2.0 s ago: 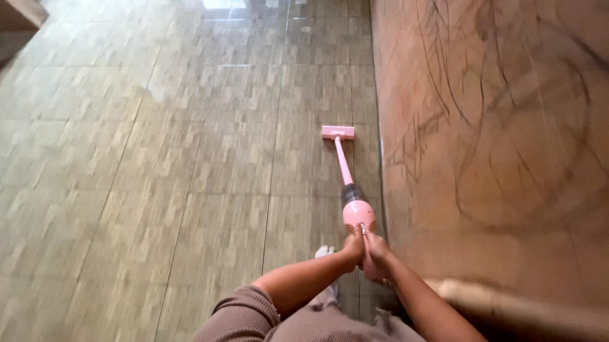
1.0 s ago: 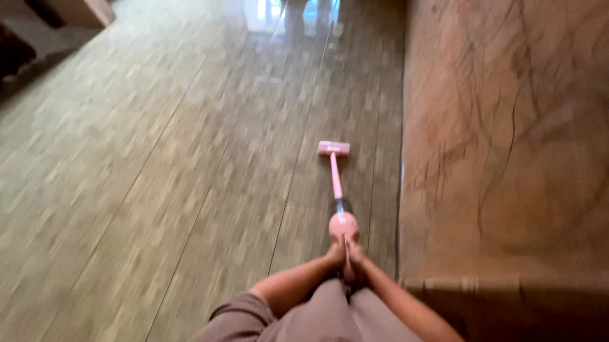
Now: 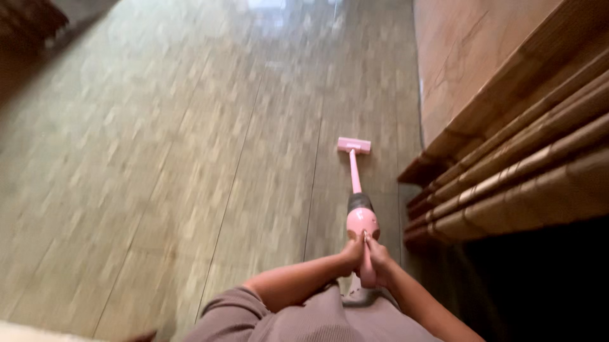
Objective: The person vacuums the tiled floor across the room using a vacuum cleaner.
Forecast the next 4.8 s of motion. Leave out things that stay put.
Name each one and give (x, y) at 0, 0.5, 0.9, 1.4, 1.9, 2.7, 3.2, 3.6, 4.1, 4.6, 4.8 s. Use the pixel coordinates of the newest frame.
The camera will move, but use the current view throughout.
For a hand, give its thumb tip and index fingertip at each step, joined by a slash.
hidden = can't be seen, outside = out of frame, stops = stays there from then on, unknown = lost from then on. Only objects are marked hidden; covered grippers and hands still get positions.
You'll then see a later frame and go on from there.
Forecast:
pink stick vacuum cleaner: (360, 203) (315, 270) (338, 259) (360, 191) (347, 147) (344, 53) (339, 61) (328, 113) (327, 142) (329, 184) (325, 203)
left hand: (362, 231)/(365, 246) (322, 306)/(333, 329) (347, 293)/(356, 308) (366, 217)/(371, 229) (352, 172)/(358, 188) (345, 68)/(350, 86) (343, 62)/(352, 81) (333, 134)/(338, 153) (336, 166)/(339, 186) (335, 212)/(340, 229) (332, 229)/(337, 246)
right hand: (367, 233)/(352, 247) (323, 317)/(309, 331) (348, 301)/(335, 319) (372, 221)/(362, 234) (355, 170)/(345, 183) (347, 66)/(338, 82) (341, 73)/(333, 88) (329, 130)/(318, 145) (329, 162)/(318, 175) (333, 209)/(320, 219) (330, 229)/(317, 241)

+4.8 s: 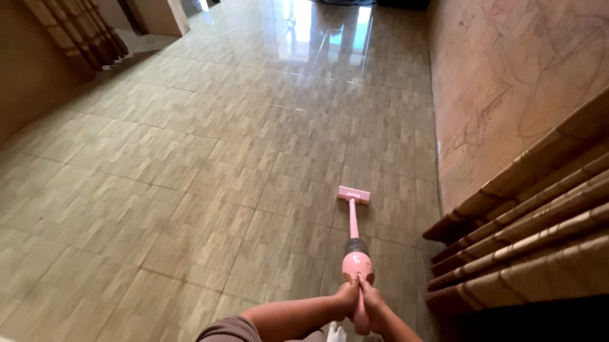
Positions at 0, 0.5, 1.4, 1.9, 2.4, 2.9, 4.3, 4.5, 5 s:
pink stick vacuum cleaner: (356, 247) (331, 307) (331, 252) (351, 196) (344, 162) (346, 116) (328, 153) (328, 163) (307, 213)
left hand: (362, 276)/(365, 296) outside (340, 285)/(344, 305) (360, 220)/(363, 237) (350, 180)/(352, 197) (348, 133)/(351, 149) (326, 170)/(332, 184) (326, 181)/(332, 196) (304, 240)/(311, 255)
right hand: (361, 276)/(345, 287) outside (336, 283)/(321, 299) (357, 217)/(345, 228) (346, 176)/(335, 189) (347, 128)/(336, 140) (325, 164)/(313, 171) (326, 180)/(314, 189) (305, 238)/(294, 254)

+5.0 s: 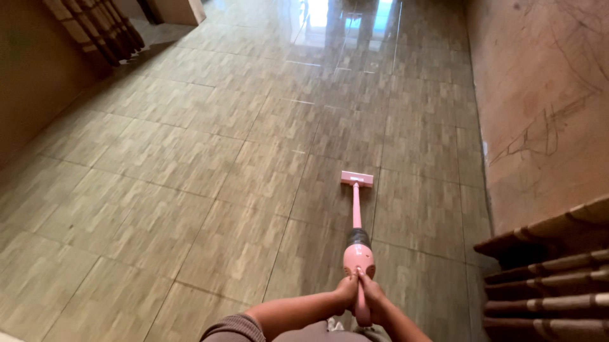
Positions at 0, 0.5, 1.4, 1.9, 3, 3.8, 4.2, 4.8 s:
pink stick vacuum cleaner: (358, 237) (343, 300) (343, 255) (344, 195) (351, 108) (339, 119) (332, 167) (328, 197)
left hand: (357, 268)/(363, 283) (343, 339)/outside (349, 288)/(353, 306) (352, 221)/(354, 237) (355, 124)/(356, 139) (342, 138)/(343, 152) (336, 191)/(336, 206) (332, 223)/(333, 236)
right hand: (360, 268)/(347, 285) outside (351, 294)/(339, 306) (349, 219)/(337, 236) (353, 119)/(344, 134) (340, 135)/(327, 147) (332, 184)/(319, 200) (329, 216)/(318, 232)

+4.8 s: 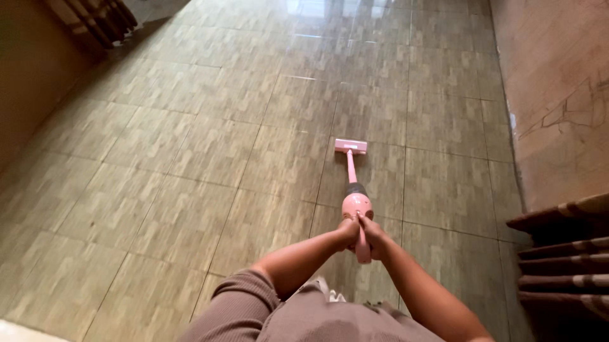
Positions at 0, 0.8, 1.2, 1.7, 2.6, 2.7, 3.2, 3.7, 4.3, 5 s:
pink stick vacuum cleaner: (355, 191) (299, 291) (319, 252) (336, 184) (332, 107) (335, 99) (328, 108) (324, 151) (293, 195) (269, 237)
left hand: (360, 218)/(360, 230) (309, 315)/(319, 330) (327, 277)/(335, 292) (344, 206)/(346, 224) (336, 125)/(337, 143) (335, 116)/(336, 135) (331, 126)/(333, 143) (325, 168)/(328, 182) (295, 213)/(300, 226) (276, 263)/(281, 275)
right hand: (358, 213)/(347, 228) (308, 329)/outside (324, 286)/(312, 304) (345, 206)/(332, 225) (334, 121)/(320, 136) (333, 112)/(320, 126) (331, 123)/(315, 136) (326, 168)/(313, 180) (292, 213)/(277, 225) (275, 264)/(259, 282)

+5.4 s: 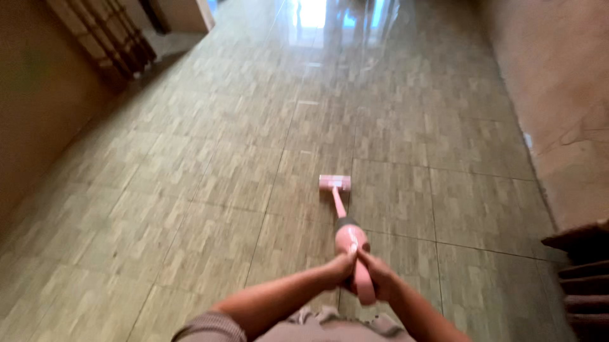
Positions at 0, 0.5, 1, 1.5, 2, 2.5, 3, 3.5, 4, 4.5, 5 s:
pink stick vacuum cleaner: (346, 224) (343, 186) (331, 134) (320, 114) (316, 123) (304, 169) (296, 200) (288, 244) (279, 266) (281, 226) (287, 184)
left hand: (356, 245)/(365, 258) (348, 206)/(354, 222) (334, 151)/(339, 165) (320, 128)/(325, 142) (317, 134)/(319, 151) (303, 190)/(308, 207) (295, 227)/(299, 240) (291, 275)/(293, 290) (283, 305)/(287, 318) (283, 258)/(289, 269) (288, 205)/(294, 224)
right hand: (359, 247)/(347, 266) (351, 207)/(342, 222) (335, 151)/(327, 165) (321, 130)/(313, 140) (317, 137)/(308, 148) (304, 190)/(294, 202) (296, 226)/(286, 236) (288, 273)/(275, 287) (282, 302)/(265, 321) (281, 256)/(270, 270) (287, 204)/(276, 217)

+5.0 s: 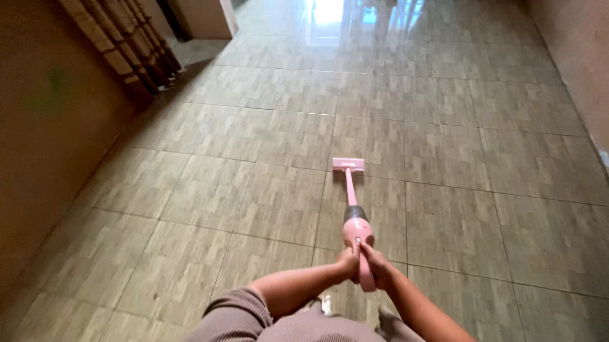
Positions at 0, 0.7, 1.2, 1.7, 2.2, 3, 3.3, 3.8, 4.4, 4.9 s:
pink stick vacuum cleaner: (355, 214) (355, 130) (358, 119) (349, 148) (341, 218) (335, 303) (337, 316) (329, 243) (323, 159) (328, 119)
left hand: (358, 238)/(364, 258) (358, 150)/(360, 166) (362, 136)/(368, 155) (354, 166)/(358, 183) (344, 244)/(348, 256) (346, 338)/outside outside (336, 267)/(343, 281) (327, 179)/(329, 199) (329, 138)/(334, 154)
right hand: (362, 241)/(349, 255) (361, 148)/(351, 161) (364, 137)/(355, 150) (356, 168)/(346, 183) (346, 244)/(334, 258) outside outside (340, 272)/(327, 292) (329, 181)/(319, 194) (332, 136)/(322, 148)

